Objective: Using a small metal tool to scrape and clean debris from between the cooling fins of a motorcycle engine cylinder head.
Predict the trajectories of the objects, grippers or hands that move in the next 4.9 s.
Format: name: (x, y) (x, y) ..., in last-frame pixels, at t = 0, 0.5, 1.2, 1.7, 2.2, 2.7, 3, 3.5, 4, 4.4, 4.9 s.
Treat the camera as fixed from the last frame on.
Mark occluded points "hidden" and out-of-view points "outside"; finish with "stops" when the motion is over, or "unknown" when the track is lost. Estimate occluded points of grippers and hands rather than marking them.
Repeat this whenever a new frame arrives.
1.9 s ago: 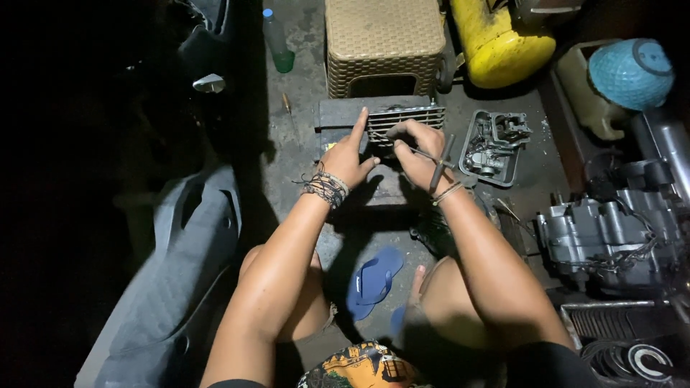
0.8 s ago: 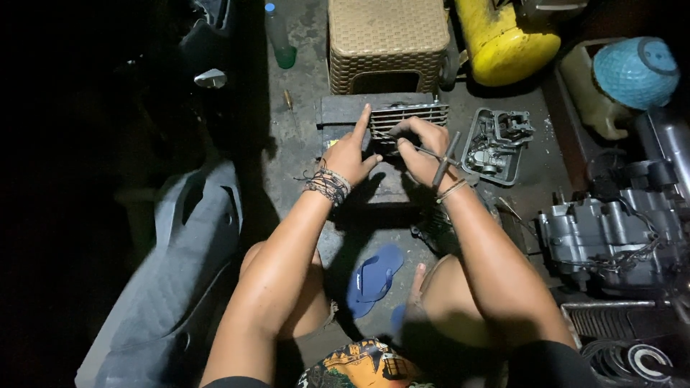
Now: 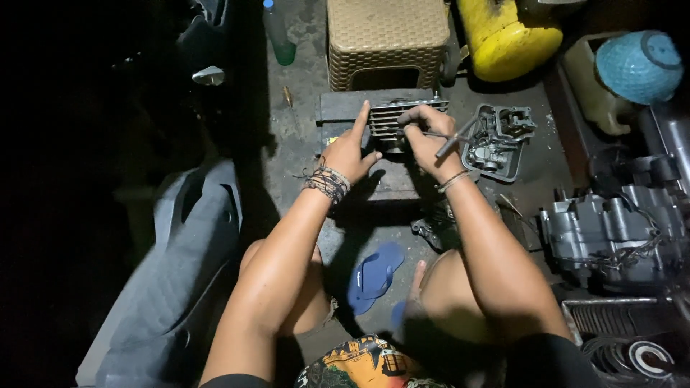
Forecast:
metal T-handle scraping tool: (437, 135) (444, 128) stops

